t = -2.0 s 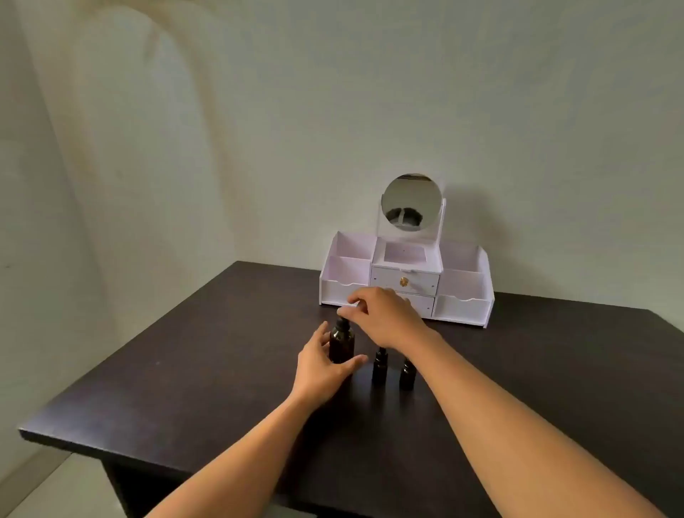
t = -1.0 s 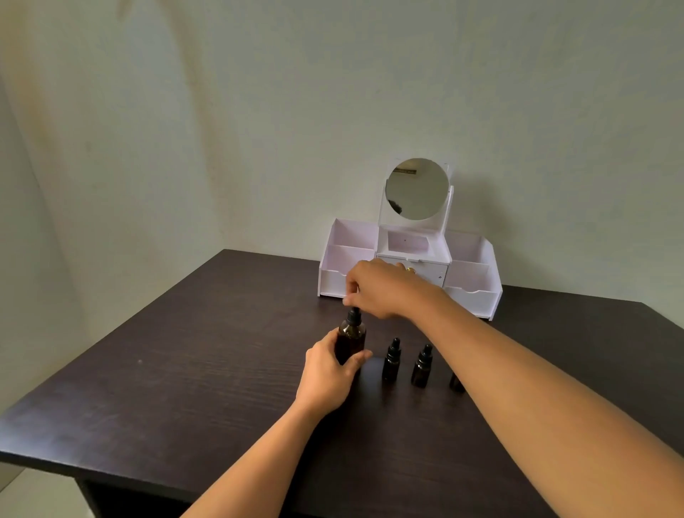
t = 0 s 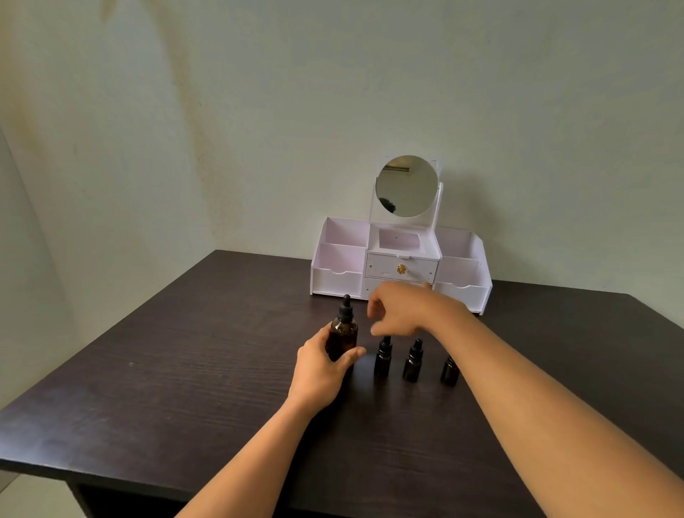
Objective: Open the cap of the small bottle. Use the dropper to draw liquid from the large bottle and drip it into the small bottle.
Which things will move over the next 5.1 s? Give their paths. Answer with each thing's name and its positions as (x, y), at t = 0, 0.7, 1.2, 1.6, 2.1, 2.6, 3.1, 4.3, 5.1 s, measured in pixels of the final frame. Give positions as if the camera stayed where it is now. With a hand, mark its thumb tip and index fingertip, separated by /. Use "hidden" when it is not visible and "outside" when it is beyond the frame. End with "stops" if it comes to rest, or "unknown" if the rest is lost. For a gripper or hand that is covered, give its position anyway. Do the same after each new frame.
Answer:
small amber glass bottle: (382, 365) (337, 374) (337, 375) (337, 373) (342, 372) stops
small black dropper cap with glass pipette: (386, 346) (361, 352) (341, 357) (339, 361) (348, 343) (373, 325) hidden (362, 353) (362, 353)
left hand: (364, 349)/(351, 325) (365, 381)/(340, 359) (360, 381)/(350, 372) (362, 380)/(347, 367) stops
right hand: (368, 327)/(366, 314) (326, 358)/(347, 354) (339, 371)/(332, 354) (334, 353)/(336, 345) (346, 333)/(340, 329) (370, 314)/(373, 316) (370, 346)/(367, 336) (338, 294)/(343, 297) (341, 295)/(343, 295)

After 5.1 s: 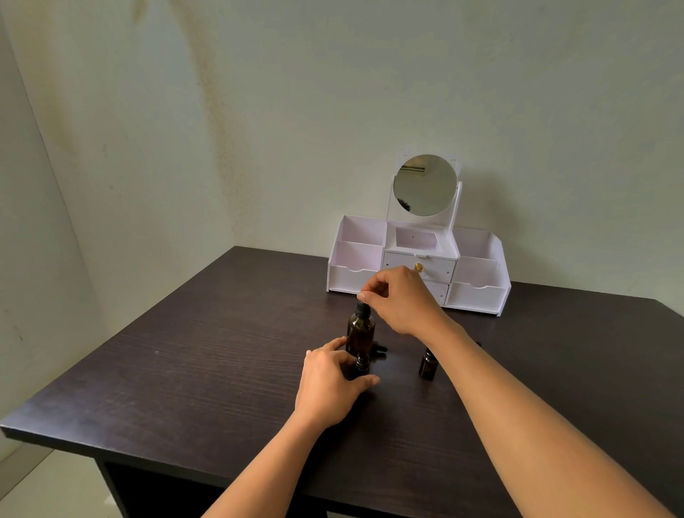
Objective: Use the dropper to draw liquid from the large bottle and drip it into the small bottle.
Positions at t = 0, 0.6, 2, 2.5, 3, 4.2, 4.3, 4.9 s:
large black dropper cap with glass pipette: (363, 310) (363, 309) (364, 303) (387, 243) (392, 283) (383, 313) stops
right hand: (359, 292)/(360, 292) (361, 294)/(361, 293) (361, 286)/(361, 287) (392, 227)/(389, 230) (397, 264)/(403, 256) (388, 297)/(391, 295) (390, 297)/(393, 296) (378, 306)/(389, 303)

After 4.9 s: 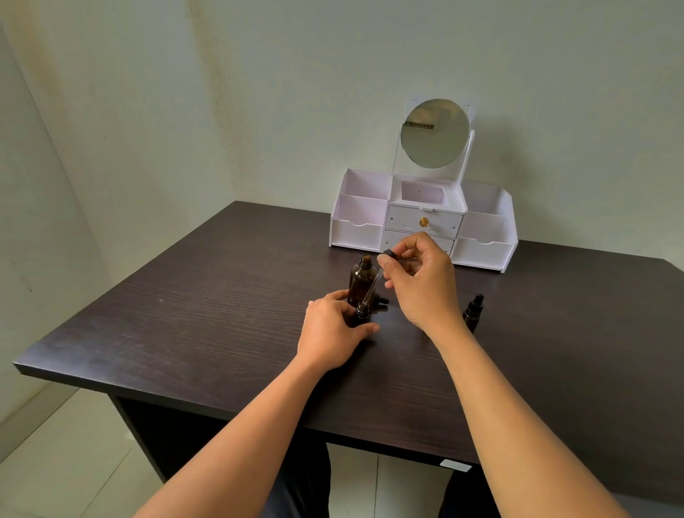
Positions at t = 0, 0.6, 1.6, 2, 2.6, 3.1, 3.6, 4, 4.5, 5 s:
large black dropper cap with glass pipette: (386, 262) (383, 262) (379, 228) (369, 243) (366, 254) (367, 259) (365, 259) (366, 260) (372, 234) (399, 187)
right hand: (381, 255)/(392, 251) (376, 256)/(386, 240) (383, 219)/(381, 208) (369, 233)/(366, 229) (366, 239)/(365, 238) (365, 243)/(364, 245) (366, 242)/(366, 244) (362, 247)/(366, 243) (371, 221)/(372, 218) (404, 171)/(402, 170)

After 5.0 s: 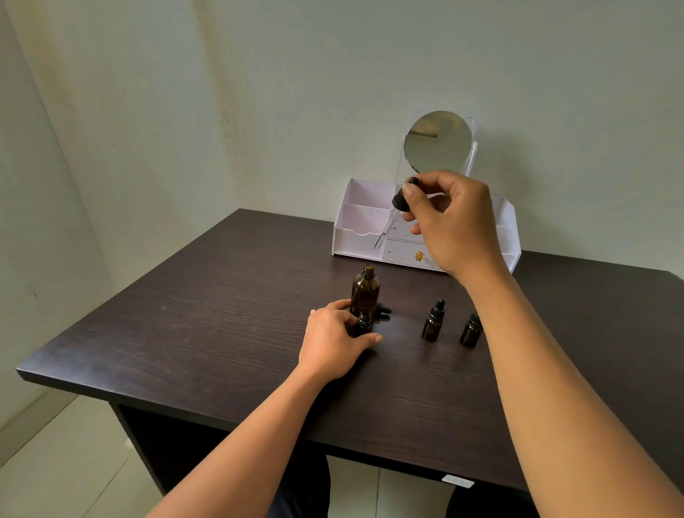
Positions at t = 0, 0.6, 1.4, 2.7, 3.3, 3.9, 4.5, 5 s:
large black dropper cap with glass pipette: (403, 200) (396, 261) (395, 272) (405, 230) (376, 245) (370, 259) (368, 270) (369, 270)
right hand: (408, 184)/(405, 182) (401, 248)/(404, 243) (397, 261)/(398, 260) (399, 228)/(416, 217) (377, 233)/(378, 227) (368, 246)/(367, 244) (364, 255)/(368, 248) (367, 252)/(371, 248)

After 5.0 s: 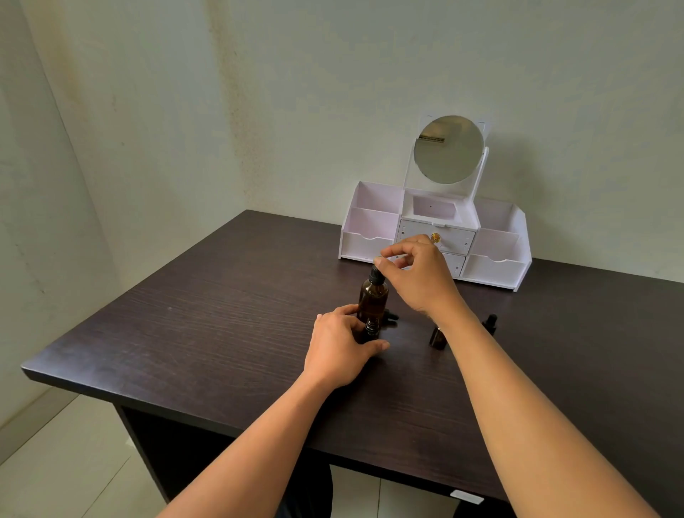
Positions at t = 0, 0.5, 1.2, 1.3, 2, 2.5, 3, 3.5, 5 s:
large black dropper cap with glass pipette: (377, 276) (378, 276) (397, 221) (403, 212) (395, 262) (393, 270) (392, 273) (388, 278) (413, 221)
right hand: (376, 257)/(380, 253) (373, 257)/(377, 254) (400, 205)/(397, 203) (408, 196)/(404, 194) (397, 249)/(400, 243) (395, 257)/(398, 251) (389, 263)/(395, 254) (383, 271)/(391, 264) (408, 218)/(420, 206)

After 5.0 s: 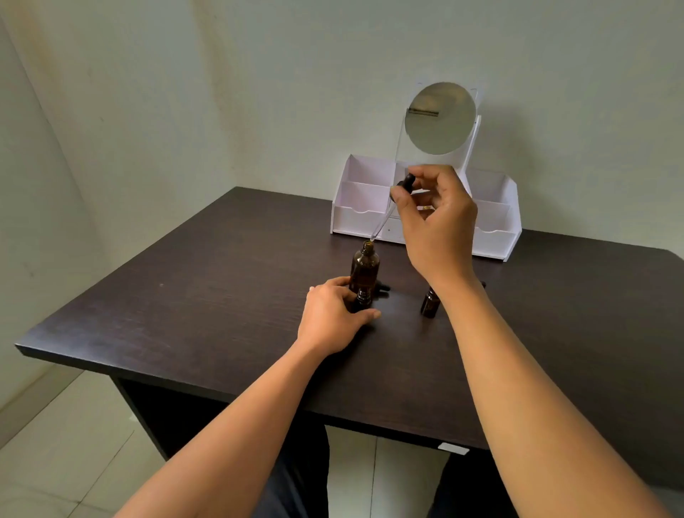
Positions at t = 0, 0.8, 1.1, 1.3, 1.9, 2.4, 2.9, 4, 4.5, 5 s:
large black dropper cap with glass pipette: (402, 190) (370, 231) (372, 240) (370, 247) (370, 247) (369, 247) (370, 249) (388, 198) (394, 209) (382, 241)
right hand: (397, 187)/(409, 174) (371, 221)/(368, 217) (371, 227)/(368, 224) (368, 232)/(366, 231) (371, 230)/(369, 232) (369, 231)/(368, 232) (367, 230)/(368, 233) (388, 182)/(385, 181) (399, 192)/(402, 181) (384, 226)/(387, 218)

